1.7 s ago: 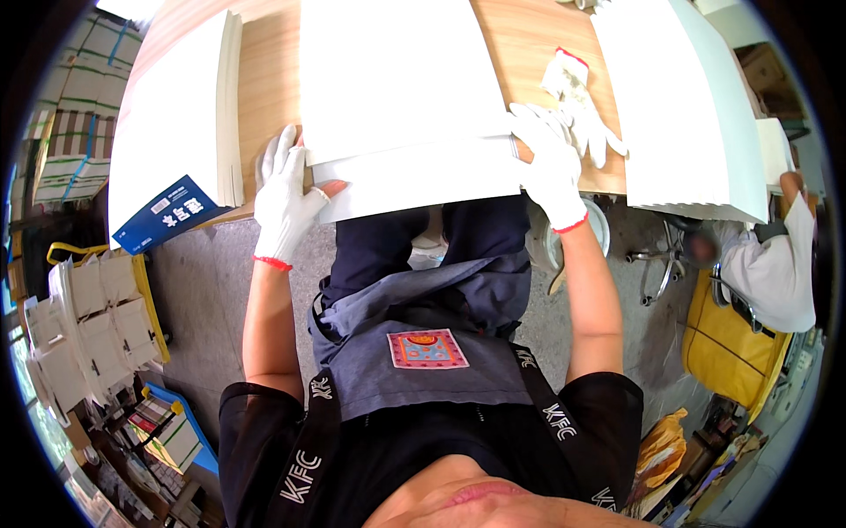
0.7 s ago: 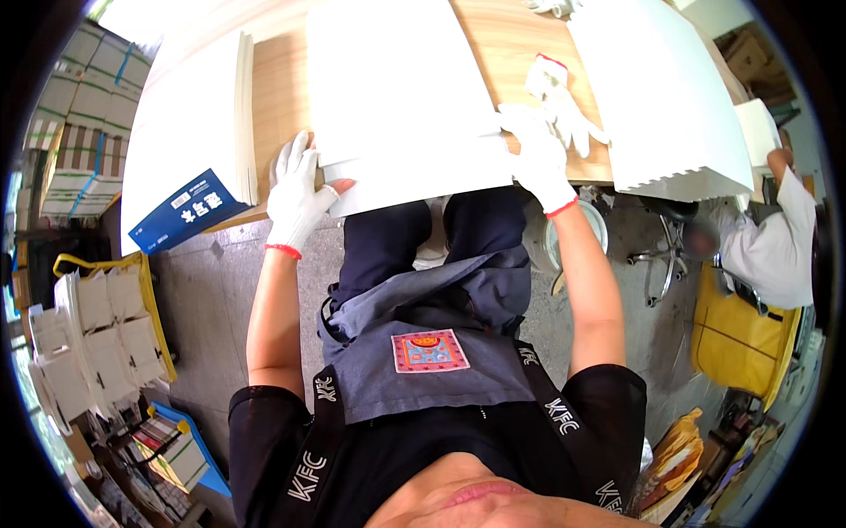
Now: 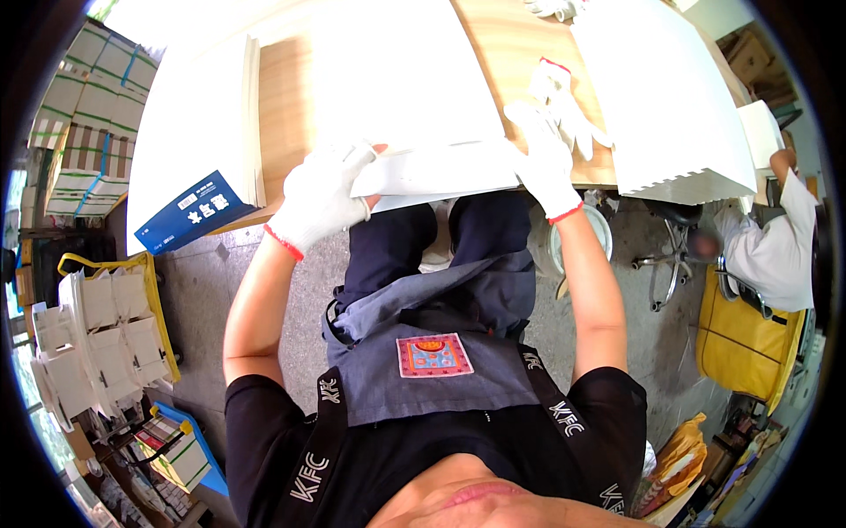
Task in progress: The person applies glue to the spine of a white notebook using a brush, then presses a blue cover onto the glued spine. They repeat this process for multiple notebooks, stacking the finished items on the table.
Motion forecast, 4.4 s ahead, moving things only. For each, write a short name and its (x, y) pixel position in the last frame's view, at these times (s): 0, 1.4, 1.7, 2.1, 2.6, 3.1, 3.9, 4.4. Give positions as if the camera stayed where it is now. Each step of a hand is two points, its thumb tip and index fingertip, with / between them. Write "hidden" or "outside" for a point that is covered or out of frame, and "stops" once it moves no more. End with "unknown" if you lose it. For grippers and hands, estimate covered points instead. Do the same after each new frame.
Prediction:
white notebook: (397, 73) (401, 51) (404, 57) (395, 54) (400, 58) (398, 59) (222, 93) (198, 140)
blue and white cover strip: (434, 172) (410, 131) (398, 133) (400, 135) (411, 130) (411, 125) (245, 193) (216, 198)
loose white glove with red cuff: (566, 106) (538, 95) (409, 150) (398, 158) (566, 105) (576, 119) stops
left hand: (370, 198)/(380, 148) (369, 142)/(444, 125) (370, 137)/(437, 118) (365, 131)/(446, 124) (388, 177)/(402, 152) (346, 143)/(351, 141) (175, 215)/(166, 214) (161, 217)/(160, 219)
right hand: (501, 138)/(507, 115) (536, 106)/(531, 89) (410, 161)/(404, 157) (400, 172)/(386, 163) (519, 113)/(503, 88) (501, 117)/(483, 95) (351, 59)/(349, 24) (248, 106)/(270, 94)

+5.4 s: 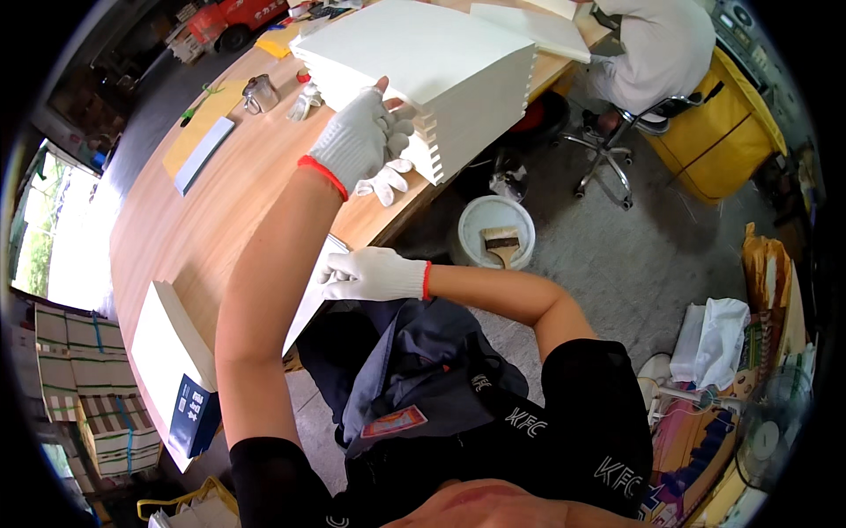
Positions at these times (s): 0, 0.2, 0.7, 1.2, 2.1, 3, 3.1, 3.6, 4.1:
white notebook: (416, 46) (421, 40) (385, 30) (249, 243) (248, 254) stops
left hand: (376, 92)/(388, 91) (365, 62)/(382, 76) (347, 54)/(362, 52) (223, 300)/(220, 283) (281, 346)/(247, 334) stops
right hand: (329, 296)/(331, 282) (352, 295)/(352, 283) (371, 299)/(369, 290) (300, 182)/(308, 196) (346, 250)/(330, 219) stops

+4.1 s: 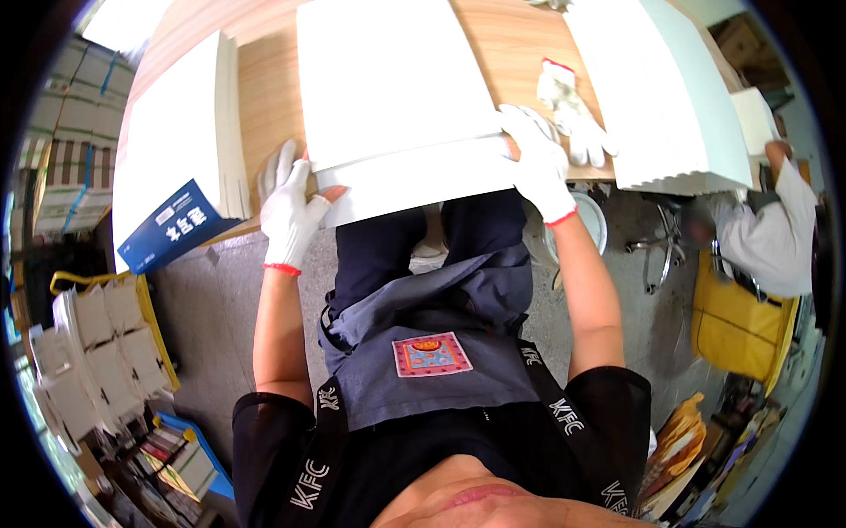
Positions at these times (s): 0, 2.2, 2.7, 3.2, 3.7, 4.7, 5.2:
white notebook: (390, 77) (390, 49) (407, 53) (389, 50) (387, 52) (176, 112) (180, 142)
blue and white cover strip: (416, 183) (403, 132) (402, 125) (417, 123) (402, 122) (179, 227) (193, 210)
loose white glove with red cuff: (571, 112) (519, 101) (302, 172) (548, 96) (567, 115) stops
left hand: (337, 188)/(308, 160) (356, 133)/(438, 127) (352, 125)/(441, 121) (400, 155)/(427, 126) (323, 145)/(329, 141) (128, 243)/(127, 229) (144, 227)/(140, 227)
right hand: (492, 153)/(501, 115) (530, 111)/(526, 87) (321, 190)/(305, 190) (544, 107)/(543, 83) (495, 126)/(475, 100) (287, 59)/(296, 24) (230, 115)/(255, 100)

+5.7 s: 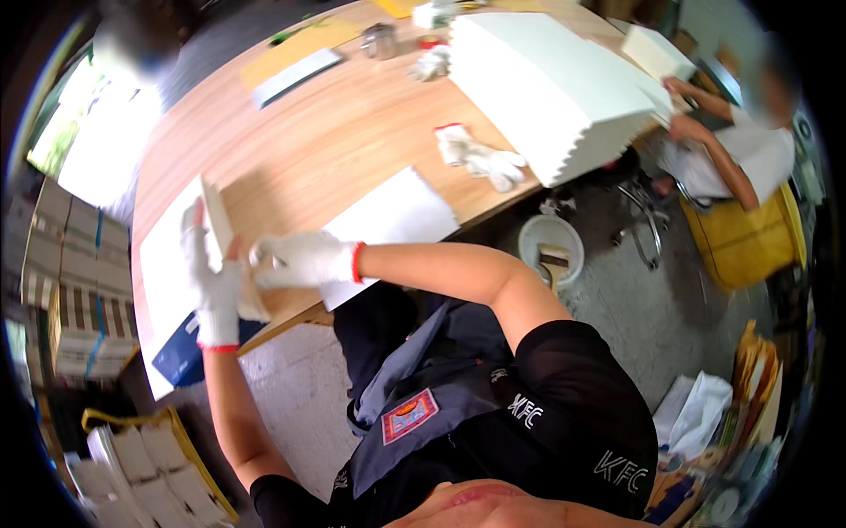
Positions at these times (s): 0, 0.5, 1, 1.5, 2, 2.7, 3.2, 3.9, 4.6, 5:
white notebook: (562, 63) (562, 63) (586, 59) (527, 50) (342, 179) stops
blue and white cover strip: (390, 222) (390, 222) (390, 222) (390, 222) (390, 222) (388, 256) stops
left hand: (234, 239)/(203, 202) (537, 135)/(549, 114) (555, 62)/(551, 73) (452, 53)/(471, 63) (280, 233)/(273, 223) (330, 288)/(297, 269) (332, 286)/(302, 270) (329, 287)/(298, 266) (330, 285)/(299, 266) (334, 282)/(302, 266)
right hand: (264, 277)/(266, 255) (407, 278)/(403, 266) (438, 270)/(434, 261) (471, 234)/(462, 237) (408, 152)/(416, 167) (434, 217)/(436, 178) (436, 220)/(436, 181) (438, 220)/(436, 182) (439, 217)/(436, 183) (442, 214)/(439, 180)

